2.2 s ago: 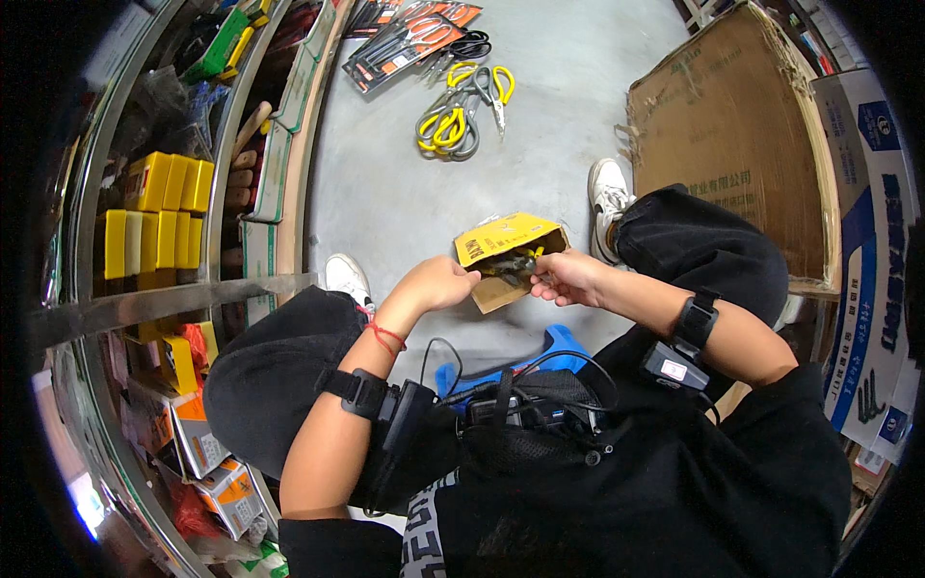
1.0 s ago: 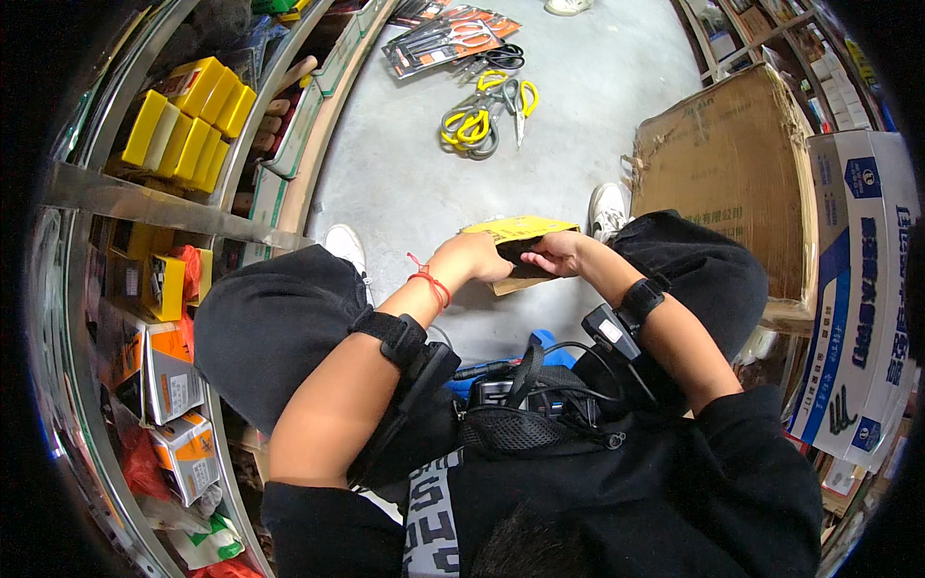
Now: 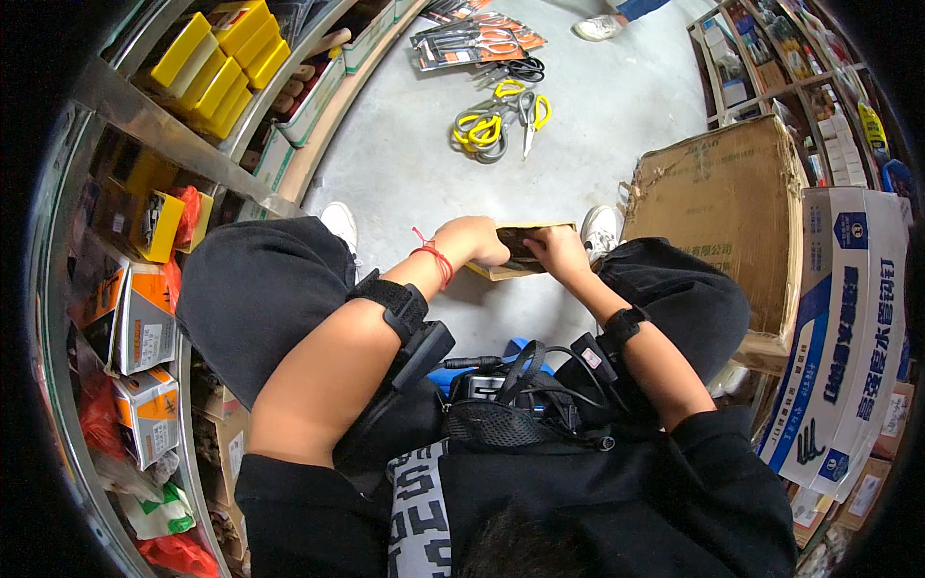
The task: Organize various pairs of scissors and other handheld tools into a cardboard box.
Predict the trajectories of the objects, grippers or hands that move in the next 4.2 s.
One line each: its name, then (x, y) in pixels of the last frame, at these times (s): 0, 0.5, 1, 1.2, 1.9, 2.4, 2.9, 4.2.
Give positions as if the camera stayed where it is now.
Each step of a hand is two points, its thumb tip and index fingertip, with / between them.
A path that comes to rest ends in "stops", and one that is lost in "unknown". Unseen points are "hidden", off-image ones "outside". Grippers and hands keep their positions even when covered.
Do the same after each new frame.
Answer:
right hand: (528, 240)/(534, 238) (526, 244)/(530, 240) (525, 256)/(528, 244) (530, 251)/(531, 248) (524, 252)/(528, 242) (530, 245)/(531, 243) (528, 250)/(529, 245) (537, 271)/(540, 267)

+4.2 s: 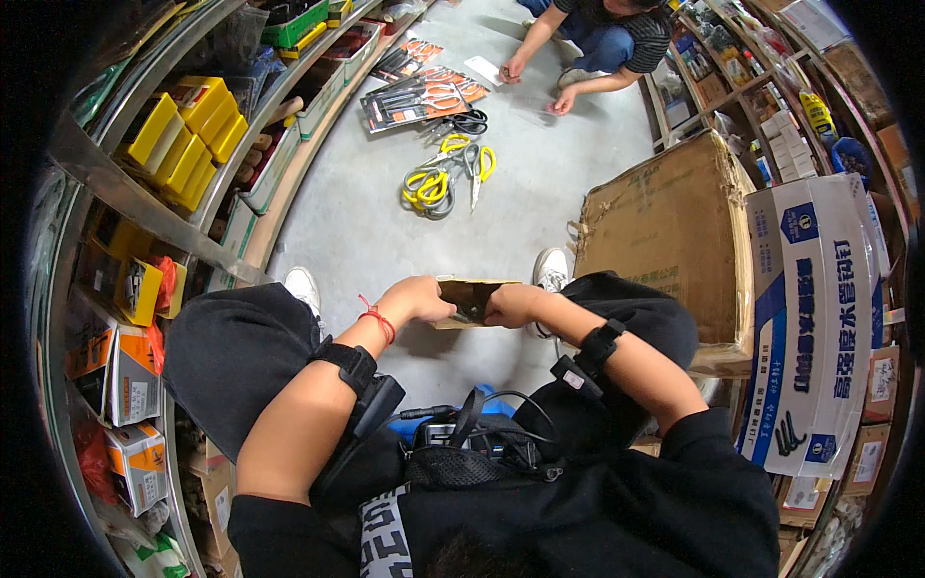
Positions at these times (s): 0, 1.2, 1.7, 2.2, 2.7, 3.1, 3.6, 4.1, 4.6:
small yellow cardboard box: (473, 302) (468, 293) (467, 292) (470, 288) (471, 284) (472, 282) (477, 274) stops
yellow and gray scissors: (477, 178) (478, 191) (478, 192) (495, 167) (532, 102) (532, 145) (414, 213) (385, 193) (384, 192)
left hand: (451, 307)/(434, 305) (442, 300)/(426, 290) (441, 299)/(428, 286) (450, 292)/(430, 277) (446, 287)/(432, 265) (448, 277)/(439, 255) (316, 85)/(406, 93) (272, 99)/(331, 75) (257, 119)/(330, 89)
right hand: (489, 319)/(492, 315) (469, 217)/(476, 221) (470, 213)/(480, 215) (495, 185)/(500, 188) (544, 136)/(539, 134) (544, 190)/(538, 188) (458, 281)/(454, 264) (466, 254)/(462, 261) (478, 243)/(473, 255)

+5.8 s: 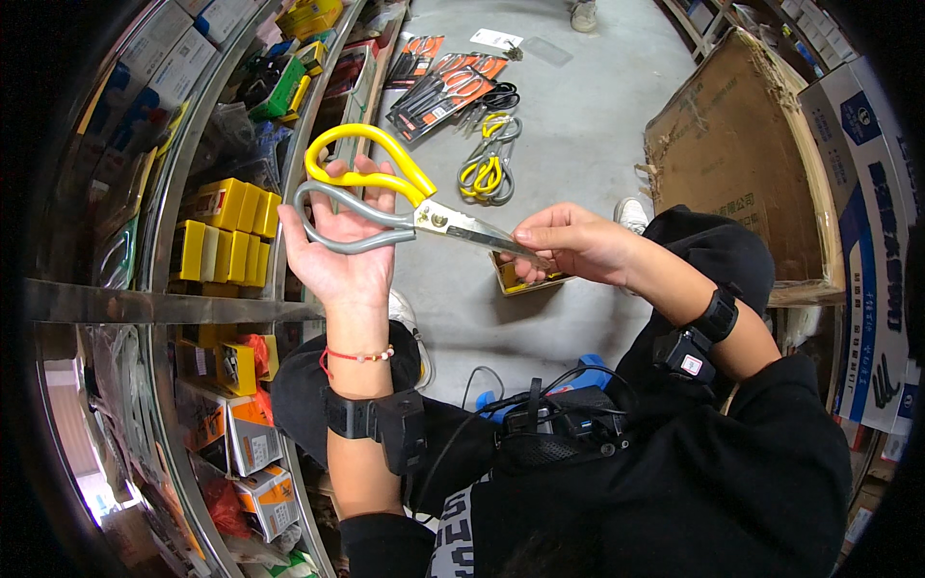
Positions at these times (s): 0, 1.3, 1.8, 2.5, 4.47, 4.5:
yellow and gray scissors: (426, 217) (476, 204) (473, 196) (477, 209) (438, 186) (438, 186)
left hand: (282, 203)/(320, 157) (326, 169)/(403, 154) (317, 171)/(351, 196) unknown
right hand: (518, 229)/(507, 251) (536, 210)/(527, 209) (543, 191)/(536, 198) (546, 207)/(543, 216) (579, 166)/(576, 149) (580, 166)/(576, 150)

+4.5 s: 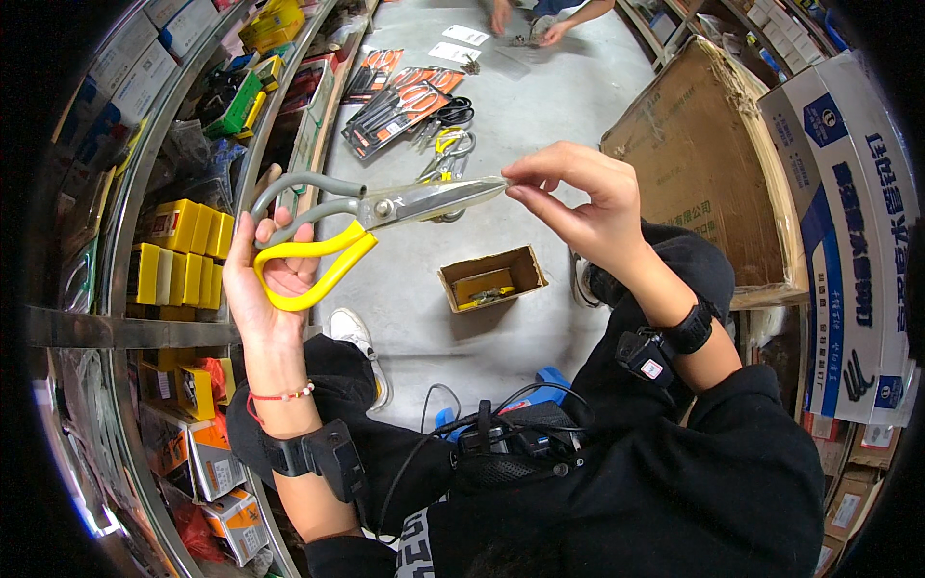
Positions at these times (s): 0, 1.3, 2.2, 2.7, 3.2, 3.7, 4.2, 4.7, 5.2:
small yellow cardboard box: (493, 279) (493, 279) (493, 279) (493, 279) (493, 279) (495, 279) (498, 307) stops
yellow and gray scissors: (376, 210) (388, 213) (411, 237) (464, 283) (511, 251) (511, 287) (499, 315) stops
left hand: (240, 213)/(255, 236) (235, 213)/(255, 238) (239, 212)/(268, 242) (312, 196)/(360, 223) (414, 217)/(415, 222) (460, 265)/(449, 279) (475, 333)/(462, 337) (484, 340)/(467, 342) (483, 333)/(470, 333)
right hand: (520, 184)/(515, 167) (505, 202)/(499, 176) (494, 234)/(496, 236) (535, 308)/(535, 309) (572, 258)/(567, 269) (531, 288)/(533, 297) (511, 293)/(505, 299) (504, 290)/(497, 303) (504, 296)/(500, 298)

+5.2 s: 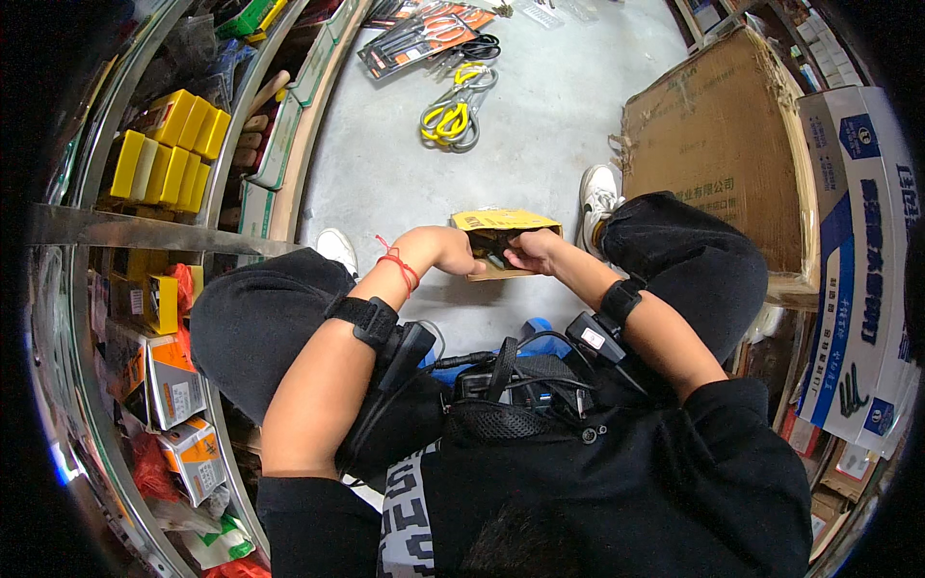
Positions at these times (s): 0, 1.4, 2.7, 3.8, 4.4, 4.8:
small yellow cardboard box: (506, 241) (507, 240) (506, 242) (506, 245) (500, 239) (470, 217)
left hand: (482, 268)/(466, 267) (462, 254)/(463, 252) (471, 249)/(459, 256) (471, 247)/(456, 246) (452, 250)/(455, 242) (426, 230)/(432, 209)
right hand: (506, 236)/(501, 237) (490, 247)/(507, 243) (484, 237)/(485, 234) (546, 255)/(553, 247) (538, 236)/(555, 245) (507, 205)/(523, 208)

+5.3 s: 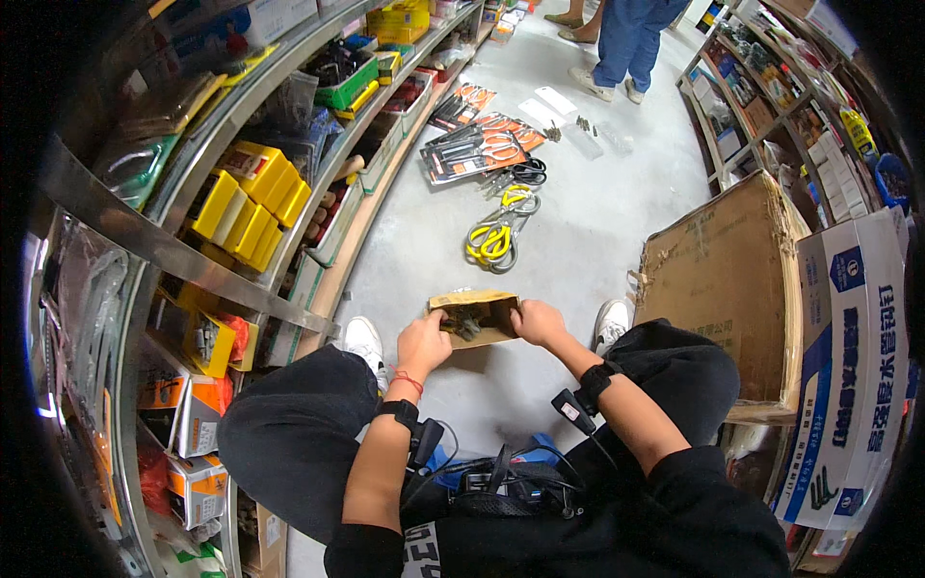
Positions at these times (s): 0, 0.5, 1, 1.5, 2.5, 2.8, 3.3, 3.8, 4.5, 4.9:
small yellow cardboard box: (474, 318) (478, 310) (472, 312) (471, 311) (466, 294) (492, 305) stops
yellow and gray scissors: (499, 234) (499, 234) (502, 236) (524, 260) (592, 225) (588, 265) (581, 281) (583, 275) (566, 275) (560, 280)
left hand: (441, 330)/(443, 314) (436, 318)/(437, 299) (434, 317)/(438, 297) (433, 317)/(437, 296) (425, 289)/(425, 278) (477, 224)/(489, 209) (518, 271)/(508, 229) (512, 276)/(498, 231) (501, 261)/(493, 216) (500, 270)/(495, 231)
right hand: (513, 309)/(525, 316) (517, 264)/(524, 286) (489, 279)/(495, 256) (508, 285)/(530, 287) (595, 245)/(630, 228) (581, 296)/(627, 264) (563, 308)/(621, 268) (572, 289)/(617, 264) (572, 289)/(607, 277) (569, 292)/(606, 281)

